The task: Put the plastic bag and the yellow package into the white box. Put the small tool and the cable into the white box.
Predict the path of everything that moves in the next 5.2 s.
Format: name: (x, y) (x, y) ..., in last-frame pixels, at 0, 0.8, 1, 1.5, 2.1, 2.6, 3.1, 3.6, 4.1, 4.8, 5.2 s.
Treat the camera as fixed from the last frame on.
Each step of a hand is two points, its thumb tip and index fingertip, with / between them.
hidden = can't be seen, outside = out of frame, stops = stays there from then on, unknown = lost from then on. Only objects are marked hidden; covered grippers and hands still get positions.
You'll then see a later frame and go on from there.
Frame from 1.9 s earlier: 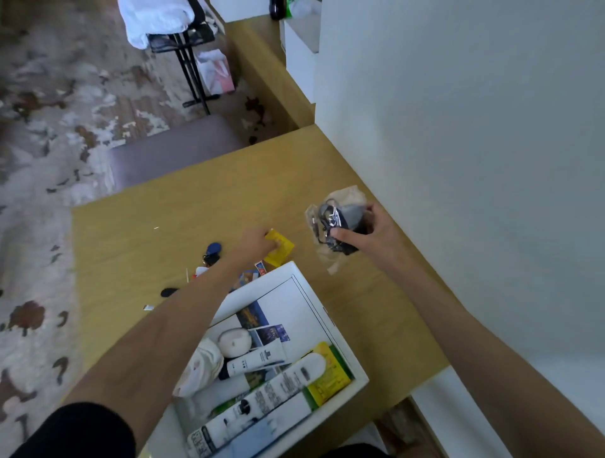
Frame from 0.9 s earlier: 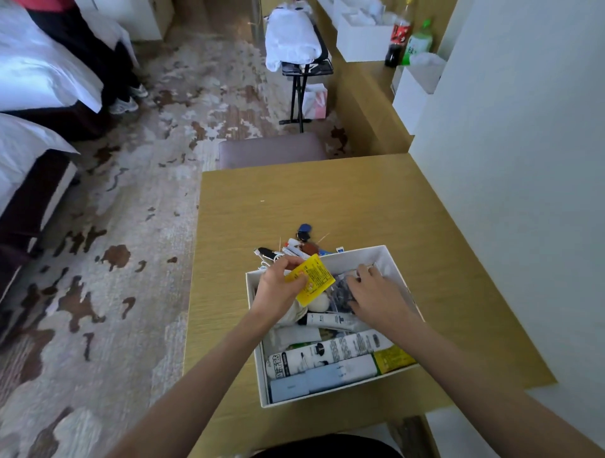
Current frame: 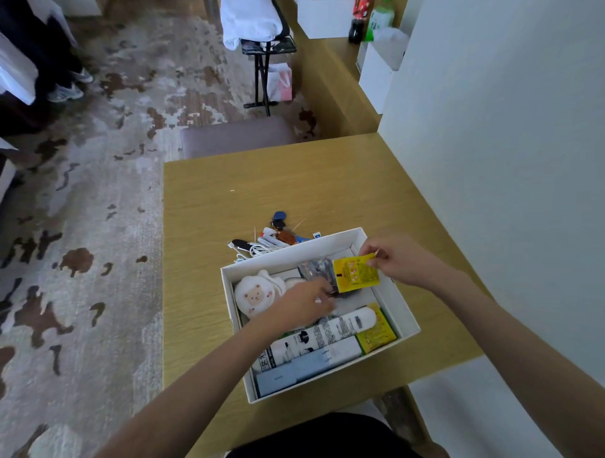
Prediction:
yellow package: (356, 272) (363, 304) (365, 314) (376, 333) stops
small glue tube with red label: hidden hidden hidden hidden hidden (313, 249) (319, 218) (311, 258) (307, 317) (311, 322) (311, 322)
keys with blue fob and brown tag: (280, 224) (280, 224) (280, 224) (280, 224) (280, 224) (280, 224) (282, 228) (262, 199) (263, 251) (308, 274) (299, 277)
left hand: (336, 302)/(332, 290) (332, 329)/(340, 318) (331, 329)/(340, 318) (331, 326)/(341, 319) (288, 256)/(295, 255) (265, 224)/(265, 222) (276, 218)/(272, 219) (255, 183)/(266, 185) (261, 233)/(274, 231) (261, 268)/(273, 261) (225, 232)/(242, 226)
right hand: (369, 263)/(364, 262) (364, 282)/(357, 292) (356, 294)/(344, 302) (353, 304)/(343, 314) (326, 252)/(321, 256) (313, 243)/(318, 235) (316, 205)/(319, 207) (300, 238)/(294, 238) (290, 307)/(291, 265) (308, 258)/(302, 265) (306, 229)/(299, 231)

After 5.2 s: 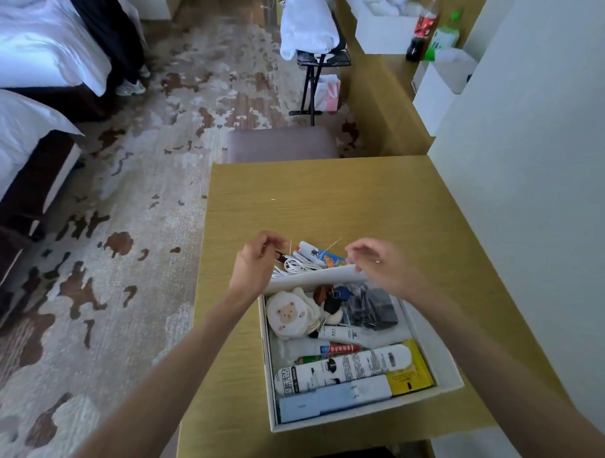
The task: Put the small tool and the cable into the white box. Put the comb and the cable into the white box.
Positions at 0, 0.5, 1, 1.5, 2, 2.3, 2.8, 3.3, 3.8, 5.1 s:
small white tube with red cap: (308, 255) (319, 245) (330, 234) (342, 222) (331, 346) (319, 343) stops
coiled white cable: (301, 258) (305, 259) (298, 262) (297, 247) (297, 248) (319, 297) (348, 321) (344, 334) stops
black comb: (283, 259) (283, 259) (283, 259) (283, 259) (283, 259) (283, 259) (283, 259) (283, 259) (301, 260) (305, 261)
coiled white cable: (296, 266) (296, 266) (296, 266) (296, 266) (296, 266) (296, 266) (296, 266) (296, 266) (296, 266) (366, 276)
left hand: (267, 246)/(284, 242) (299, 262)/(297, 247) (293, 267)/(293, 250) (288, 248)/(281, 247) (282, 250)/(272, 256) (306, 294)/(295, 297) (336, 333)/(337, 318) (291, 266)/(302, 268) (279, 250)/(287, 250) (267, 278)/(271, 277)
right hand: (350, 255)/(343, 255) (318, 257)/(313, 252) (310, 259)/(319, 254) (340, 230)/(346, 223) (338, 345)/(338, 345) (330, 312)/(347, 281) (349, 334)/(340, 312) (363, 280)/(352, 267) (314, 256)/(312, 254) (369, 284)/(371, 302)

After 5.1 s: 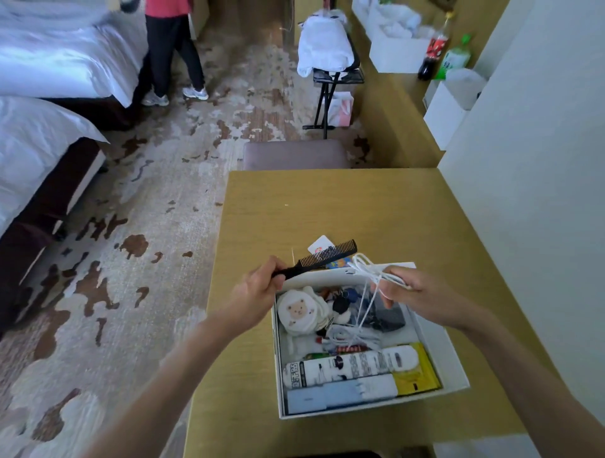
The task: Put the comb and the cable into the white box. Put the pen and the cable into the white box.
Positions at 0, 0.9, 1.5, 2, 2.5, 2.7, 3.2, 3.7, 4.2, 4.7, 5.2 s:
black comb: (317, 260) (332, 307) (370, 371) (333, 378) (340, 377) stops
coiled white cable: (375, 274) (345, 347) stops
thin black pen: hidden hidden (296, 268) (296, 268) (296, 268) (296, 268) (307, 265) (316, 210) (362, 250) (327, 296) (356, 298)
coiled white cable: (293, 274) (293, 274) (293, 274) (293, 274) (293, 274) (293, 274) (302, 278) (289, 239) (335, 288) (323, 332) (325, 336)
left hand: (281, 273)/(284, 273) (288, 319)/(293, 313) (342, 372)/(329, 347) (328, 337)/(322, 339) (278, 249)/(282, 247) (280, 262)/(286, 258) (294, 277)/(295, 272) (287, 243)/(284, 249) (330, 304)/(322, 291) (308, 349)/(304, 336) (320, 324)/(313, 323)
right hand: (378, 281)/(379, 299) (349, 335)/(355, 316) (403, 368)/(400, 371) (371, 369)/(365, 365) (378, 250)/(367, 243) (351, 247)/(343, 243) (317, 266)/(316, 263) (325, 229)/(322, 233) (350, 271)/(355, 298) (330, 341)/(346, 325) (371, 303)/(382, 316)

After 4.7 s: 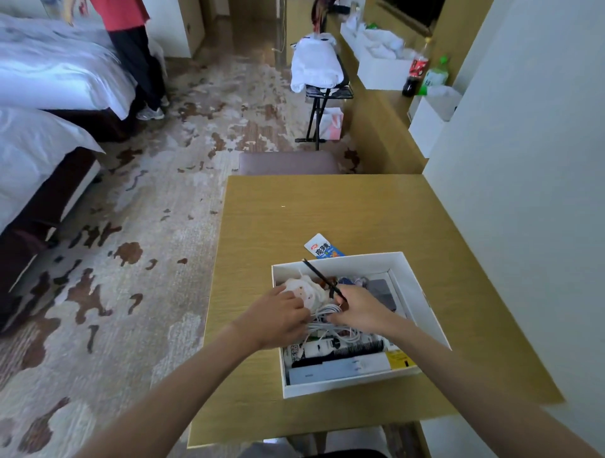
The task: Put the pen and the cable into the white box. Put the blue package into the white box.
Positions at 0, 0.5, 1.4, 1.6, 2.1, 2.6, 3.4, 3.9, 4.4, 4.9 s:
white cardboard box: (354, 324) (354, 324) (354, 324) (354, 324) (354, 324) (354, 324) (354, 324) (354, 324) (351, 323) (346, 267)
clear plastic bag with black charger: (377, 292) (377, 292) (377, 292) (377, 292) (377, 292) (377, 292) (377, 292) (377, 292) (375, 288) (371, 241)
yellow package: (401, 358) (401, 358) (401, 358) (401, 358) (401, 358) (401, 358) (401, 358) (401, 358) (405, 342) (393, 280)
keys with blue fob and brown tag: (342, 283) (342, 283) (342, 283) (342, 283) (342, 283) (342, 283) (342, 283) (342, 283) (339, 284) (338, 239)
coiled white cable: (347, 318) (347, 318) (347, 318) (347, 318) (347, 318) (347, 318) (347, 318) (347, 318) (351, 322) (345, 269)
black comb: (338, 353) (338, 353) (338, 353) (338, 353) (338, 353) (338, 353) (338, 353) (338, 353) (340, 352) (334, 286)
coiled white cable: (342, 334) (342, 334) (342, 334) (342, 334) (342, 334) (342, 334) (342, 334) (342, 334) (344, 329) (339, 269)
thin black pen: (324, 280) (351, 281) (344, 334) (330, 345) (320, 354) (329, 345) (329, 345) (329, 345) (329, 344) (326, 283)
coiled white cable: (321, 313) (323, 318) (313, 322) (313, 322) (313, 322) (313, 322) (313, 322) (313, 322) (311, 322) (311, 264)
blue and white snack package: (323, 248) (323, 248) (323, 248) (323, 248) (323, 248) (323, 248) (330, 252) (347, 232) (356, 220) (369, 194)
left hand: (307, 326)/(304, 318) (318, 304)/(312, 306) (297, 271)/(306, 263) (298, 272)/(305, 266) (296, 275)/(303, 271) (300, 254)/(307, 253) (321, 255)/(321, 243) (341, 251)/(330, 238) (335, 261)/(327, 264) (333, 220)/(330, 218)
right hand: (328, 322)/(342, 306) (364, 285)/(374, 297) (358, 329)/(347, 325) (341, 340)/(331, 334) (347, 343)/(330, 339) (355, 293)/(348, 290) (344, 246)/(346, 240) (355, 230)/(356, 233) (368, 224)/(369, 228) (380, 203)/(380, 207)

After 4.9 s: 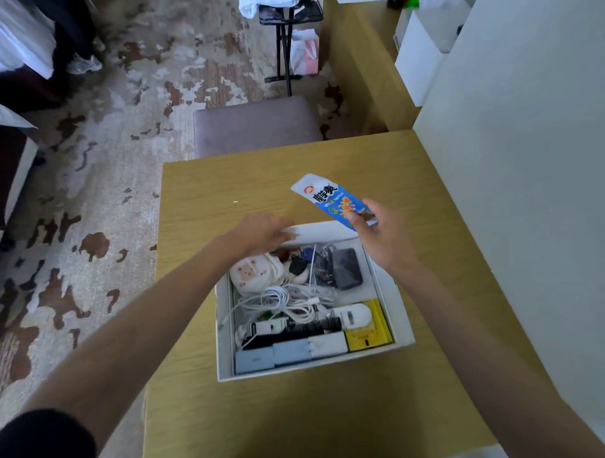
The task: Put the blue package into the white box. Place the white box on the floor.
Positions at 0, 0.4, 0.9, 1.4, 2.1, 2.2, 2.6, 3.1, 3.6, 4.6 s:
white cardboard box: (310, 300) (309, 286) (303, 301) (307, 295) (312, 290) (313, 292) (311, 295) (271, 325) outside outside
clear plastic bag with black charger: (338, 267) (337, 265) (321, 272) (340, 266) (343, 263) (343, 263) (340, 260) (300, 278) (66, 387) outside
yellow package: (369, 327) (365, 317) (358, 333) (365, 314) (365, 312) (365, 312) (364, 307) (340, 325) (143, 408) outside
keys with blue fob and brown tag: (298, 262) (299, 249) (293, 263) (301, 259) (306, 256) (306, 256) (305, 254) (260, 279) outside hidden
coiled white cable: (312, 294) (312, 281) (312, 281) (312, 281) (312, 281) (312, 281) (307, 281) (274, 306) (49, 434) outside
black comb: (294, 332) (290, 317) (274, 332) (284, 327) (270, 333) (268, 334) (258, 338) (225, 389) outside outside
coiled white cable: (300, 310) (300, 294) (300, 294) (300, 294) (300, 294) (300, 294) (297, 299) (264, 330) outside outside
thin black pen: (284, 329) (281, 314) hidden hidden hidden hidden hidden hidden hidden hidden
coiled white cable: (264, 301) (266, 285) (249, 299) (251, 299) (255, 295) (256, 294) (258, 291) (219, 334) outside outside
blue and white snack package: (333, 200) (339, 221) (294, 286) (294, 285) (304, 314) (306, 318) (303, 316) (284, 346) outside outside
left hand: (291, 231)/(289, 224) (267, 220)/(269, 203) (233, 285)/(218, 256) (230, 294)/(225, 279) (268, 299)/(270, 289) (270, 311)/(272, 288) (230, 287)/(220, 284) (177, 329)/(172, 338) outside unknown
right hand: (349, 212)/(349, 217) (352, 231)/(351, 220) (331, 268)/(325, 251) (381, 280)/(384, 259) (379, 287)/(380, 273) (379, 285)/(382, 272) (382, 278)/(378, 277) (347, 286)/(347, 299) (130, 358)/(130, 376) outside

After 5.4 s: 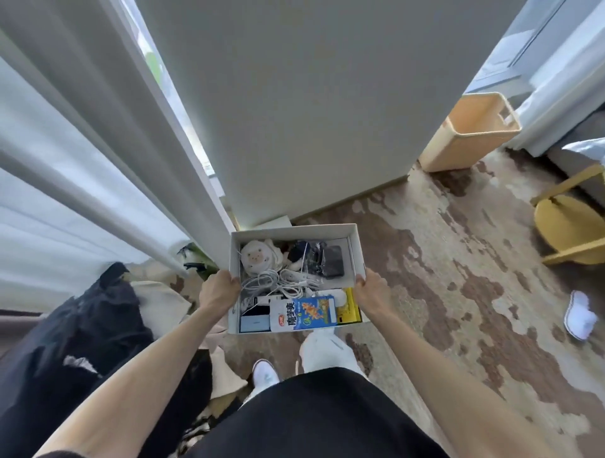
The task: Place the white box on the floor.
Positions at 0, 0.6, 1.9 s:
white cardboard box: (297, 280) (278, 223) (263, 229)
clear plastic bag with black charger: (325, 261) (293, 203) (273, 216)
yellow package: (349, 307) (319, 231) (290, 233)
keys with blue fob and brown tag: (295, 252) (270, 202) (258, 215)
coiled white cable: (301, 280) (279, 223) (265, 229)
black comb: (257, 310) (256, 249) (250, 246)
coiled white cable: (291, 290) (275, 230) (261, 233)
coiled white cable: (260, 282) (252, 232) (247, 236)
blue and white snack package: (303, 313) (290, 244) (272, 242)
left hand: (234, 279)/(230, 290) (232, 236)/(231, 246) (233, 242)/(237, 244)
right hand: (361, 276)/(358, 278) (322, 210)/(324, 215) (301, 225)/(299, 222)

